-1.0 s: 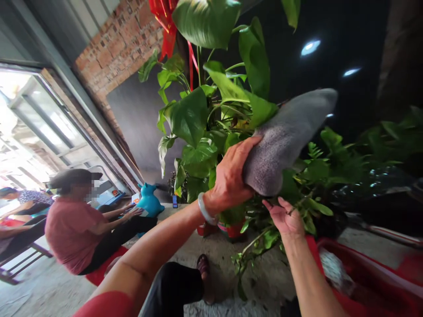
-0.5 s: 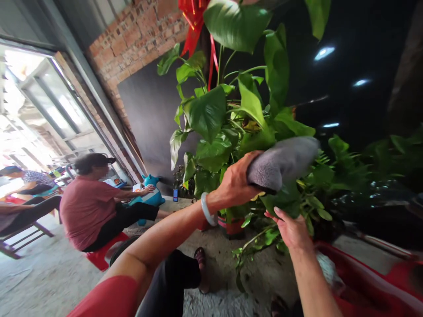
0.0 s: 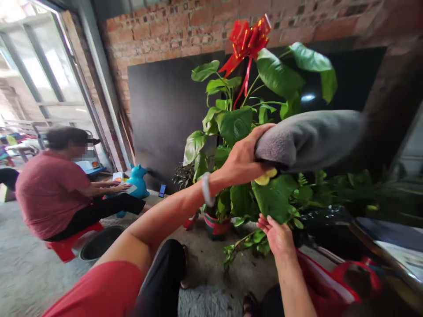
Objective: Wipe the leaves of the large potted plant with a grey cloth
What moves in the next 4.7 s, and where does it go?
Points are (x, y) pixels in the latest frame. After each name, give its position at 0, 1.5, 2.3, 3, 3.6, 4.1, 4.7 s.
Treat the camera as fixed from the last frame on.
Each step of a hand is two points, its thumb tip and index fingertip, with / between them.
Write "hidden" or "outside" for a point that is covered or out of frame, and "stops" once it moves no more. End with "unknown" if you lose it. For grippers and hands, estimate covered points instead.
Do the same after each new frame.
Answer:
grey cloth with yellow underside: (305, 141) (240, 237) (217, 174) (202, 219) (233, 221) (245, 149) (232, 187)
left hand: (268, 171)/(275, 137) (221, 222)/(243, 209) (204, 188)/(212, 174) (205, 212)/(201, 212) (233, 286)/(224, 230) (221, 226)/(224, 209) (209, 206)/(207, 200)

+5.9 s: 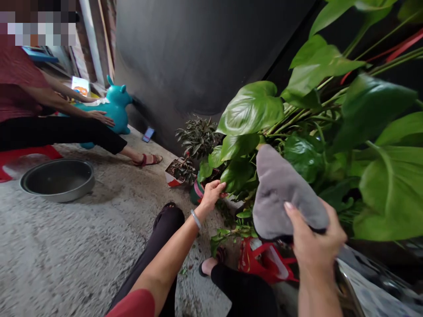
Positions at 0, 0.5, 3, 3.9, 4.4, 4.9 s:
grey cloth with yellow underside: hidden hidden (255, 177) (242, 217) (264, 233) hidden
left hand: (229, 183)/(223, 188) (234, 198)/(234, 195) (211, 165)/(210, 165) (212, 178)/(218, 183) (256, 223)/(250, 207) (215, 154)/(212, 156)

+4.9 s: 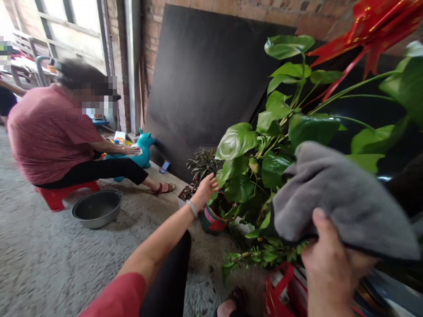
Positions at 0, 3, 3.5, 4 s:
grey cloth with yellow underside: hidden (349, 233) (334, 266) (349, 219)
left hand: (216, 175)/(215, 177) (262, 187)/(261, 178) (272, 210)/(272, 211) unknown

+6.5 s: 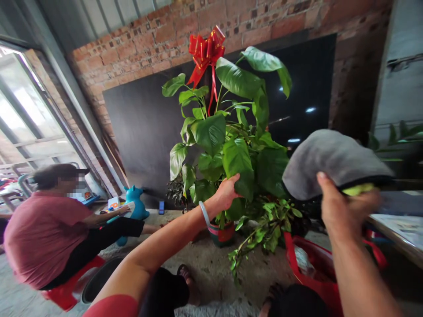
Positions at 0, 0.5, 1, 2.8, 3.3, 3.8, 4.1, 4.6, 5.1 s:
grey cloth with yellow underside: hidden hidden (272, 205) (237, 214) (241, 241) (234, 229) (228, 201) (230, 205) (216, 190)
left hand: (240, 172)/(244, 175) (248, 208)/(248, 205) (223, 240)/(224, 238) (232, 225)/(234, 206) (226, 236)/(236, 218) (223, 226)/(231, 210) (222, 213)/(224, 197) (219, 217)/(224, 201) (215, 198)/(213, 186)

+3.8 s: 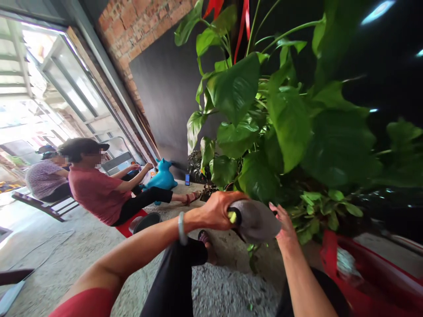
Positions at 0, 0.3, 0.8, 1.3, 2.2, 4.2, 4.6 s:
grey cloth with yellow underside: (254, 220) (250, 184) (252, 190) (238, 169) (239, 163) (229, 182) (225, 202)
left hand: (240, 213)/(253, 196) (240, 197)/(246, 179) (236, 201)/(245, 184) (235, 178)/(235, 164) (235, 170)/(234, 154) (217, 188)/(218, 172) (210, 198)/(214, 183)

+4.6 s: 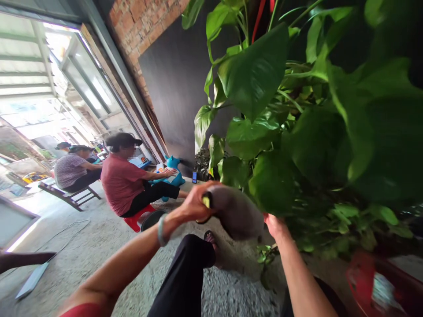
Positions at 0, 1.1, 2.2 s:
grey cloth with yellow underside: (235, 211) (228, 210) (241, 185)
left hand: (218, 205)/(222, 189) (216, 210)/(223, 197) (250, 193)/(249, 182)

